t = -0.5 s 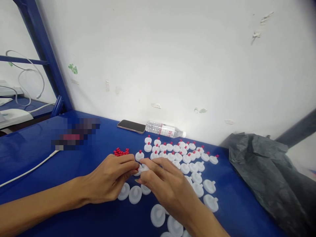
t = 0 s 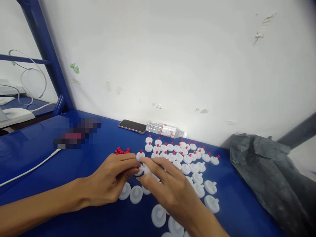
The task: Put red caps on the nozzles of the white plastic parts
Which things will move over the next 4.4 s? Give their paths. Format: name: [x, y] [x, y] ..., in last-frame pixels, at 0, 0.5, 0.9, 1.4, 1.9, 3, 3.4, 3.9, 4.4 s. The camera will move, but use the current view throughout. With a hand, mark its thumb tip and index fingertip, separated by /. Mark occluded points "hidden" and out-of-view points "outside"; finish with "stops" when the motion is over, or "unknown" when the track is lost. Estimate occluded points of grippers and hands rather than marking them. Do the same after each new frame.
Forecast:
white plastic nozzle part: [147, 170] [162, 158] [158, 160] [158, 166] stops
white plastic nozzle part: hidden hidden hidden hidden [167, 165] [154, 170] [153, 170] [150, 166] [147, 171]
small red cap: [146, 165] [154, 160] [160, 157] [159, 160] stops
small red cap: hidden hidden hidden hidden hidden [146, 166] [146, 167] [141, 161] [139, 165]
left hand: [137, 170]/[138, 179] [133, 156]/[136, 159] [133, 157]/[134, 155] [132, 159]/[133, 157] [134, 158]/[133, 156] [141, 174]/[148, 171] [140, 175]/[148, 170] [139, 164]/[145, 159] [137, 167]/[144, 167]
right hand: [150, 174]/[144, 181] [159, 163]/[150, 155] [162, 158]/[161, 157] [160, 162]/[160, 162] [170, 159]/[172, 161] [144, 182]/[154, 173] [145, 184]/[151, 173] [150, 175]/[152, 171] [145, 179]/[145, 162]

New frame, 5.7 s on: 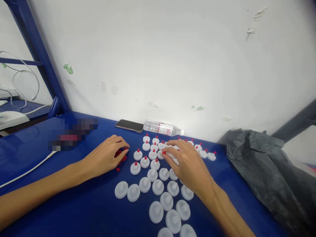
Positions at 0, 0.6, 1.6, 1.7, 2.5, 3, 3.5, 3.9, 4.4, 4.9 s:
white plastic nozzle part: [169, 155] [164, 160] [165, 164] stops
white plastic nozzle part: hidden hidden [173, 160] [174, 156] [174, 152] [167, 154] [156, 163] [150, 169] [149, 170] [145, 174]
small red cap: [164, 152] [164, 154] [167, 160] stops
small red cap: hidden hidden hidden hidden hidden hidden [139, 157] [139, 160] [139, 164] [136, 168]
left hand: [128, 151]/[130, 150] [128, 154]/[132, 153] [126, 154]/[134, 154] [126, 155]/[134, 154] [131, 154]/[136, 154] [128, 150]/[137, 149] [136, 161]/[141, 157] [136, 173]/[145, 169] [138, 168]/[143, 167] [136, 168]/[134, 178]
right hand: [166, 154]/[163, 152] [166, 156]/[166, 160] [175, 155]/[179, 160] [176, 152]/[178, 155] [174, 153]/[170, 149] [165, 157]/[165, 149] [147, 172]/[152, 157] [141, 179]/[146, 162] [142, 177]/[144, 165] [140, 182]/[141, 173]

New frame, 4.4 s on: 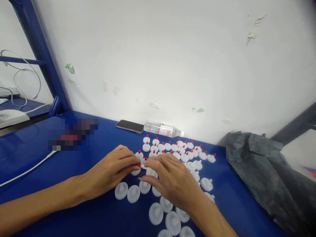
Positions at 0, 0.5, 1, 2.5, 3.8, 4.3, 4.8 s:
white plastic nozzle part: [151, 170] [146, 174] [144, 174] [174, 164] stops
white plastic nozzle part: hidden [183, 167] [183, 167] [183, 167] [157, 163] [151, 169] [147, 171]
small red cap: [139, 165] [137, 168] hidden [176, 161] stops
left hand: [139, 168]/[144, 168] [137, 169]/[135, 178] [135, 168]/[133, 181] [130, 157]/[134, 153] [137, 166]/[140, 162] [139, 172]/[142, 168] [137, 170]/[140, 173]
right hand: [143, 178]/[146, 166] [141, 183]/[142, 174] [144, 178]/[134, 172] [181, 154]/[182, 160] [155, 168]/[153, 155] [145, 177]/[146, 162] [142, 178]/[143, 160]

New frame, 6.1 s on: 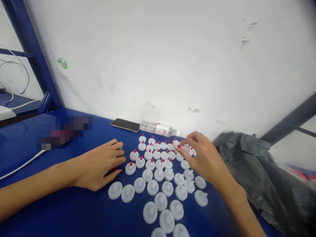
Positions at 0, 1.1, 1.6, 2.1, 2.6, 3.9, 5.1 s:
white plastic nozzle part: [185, 149] [177, 167] stops
white plastic nozzle part: [185, 165] [188, 146] [162, 164] [142, 178] [141, 181] [139, 171] [187, 161]
small red cap: [179, 146] [180, 163] stops
small red cap: hidden [129, 157] [133, 161] hidden hidden [132, 165] [186, 155]
left hand: [122, 172]/[115, 174] [129, 161]/[130, 159] [132, 166]/[133, 165] [134, 183]/[137, 183] [135, 184]/[138, 183] [131, 171]/[132, 177] [122, 154]/[121, 154]
right hand: [180, 149]/[181, 148] [191, 148]/[190, 149] [149, 172]/[157, 159] [129, 194]/[148, 179] [125, 195]/[145, 182] [133, 183]/[135, 162] [186, 155]/[187, 158]

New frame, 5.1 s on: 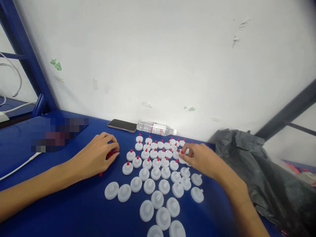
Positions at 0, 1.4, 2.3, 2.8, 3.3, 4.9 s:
white plastic nozzle part: hidden [172, 142] [144, 169] [145, 172] [138, 176] [188, 164]
small red cap: [182, 153] hidden hidden hidden hidden [184, 159]
small red cap: hidden hidden hidden [131, 168] [128, 171] [191, 159]
left hand: [119, 155]/[117, 154] [124, 155]/[125, 154] [127, 174]/[137, 166] [129, 172]/[136, 169] [127, 174]/[134, 175] [120, 156]/[120, 154]
right hand: [182, 153]/[183, 156] [174, 145]/[172, 138] [139, 174]/[143, 165] [134, 179]/[139, 165] [131, 180]/[135, 171] [198, 171]/[201, 169]

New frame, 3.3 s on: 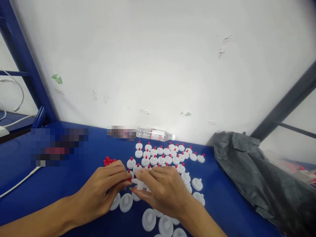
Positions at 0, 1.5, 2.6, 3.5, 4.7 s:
white plastic nozzle part: [140, 184] [188, 169] stops
white plastic nozzle part: [197, 184] [197, 184] hidden [144, 173] [137, 182]
small red cap: [130, 180] [191, 164] stops
left hand: [129, 182]/[136, 183] [121, 164]/[121, 162] [122, 170]/[121, 169] [129, 180]/[133, 177] [127, 185]/[131, 190]
right hand: [133, 188]/[137, 179] [198, 176]/[201, 174] unknown

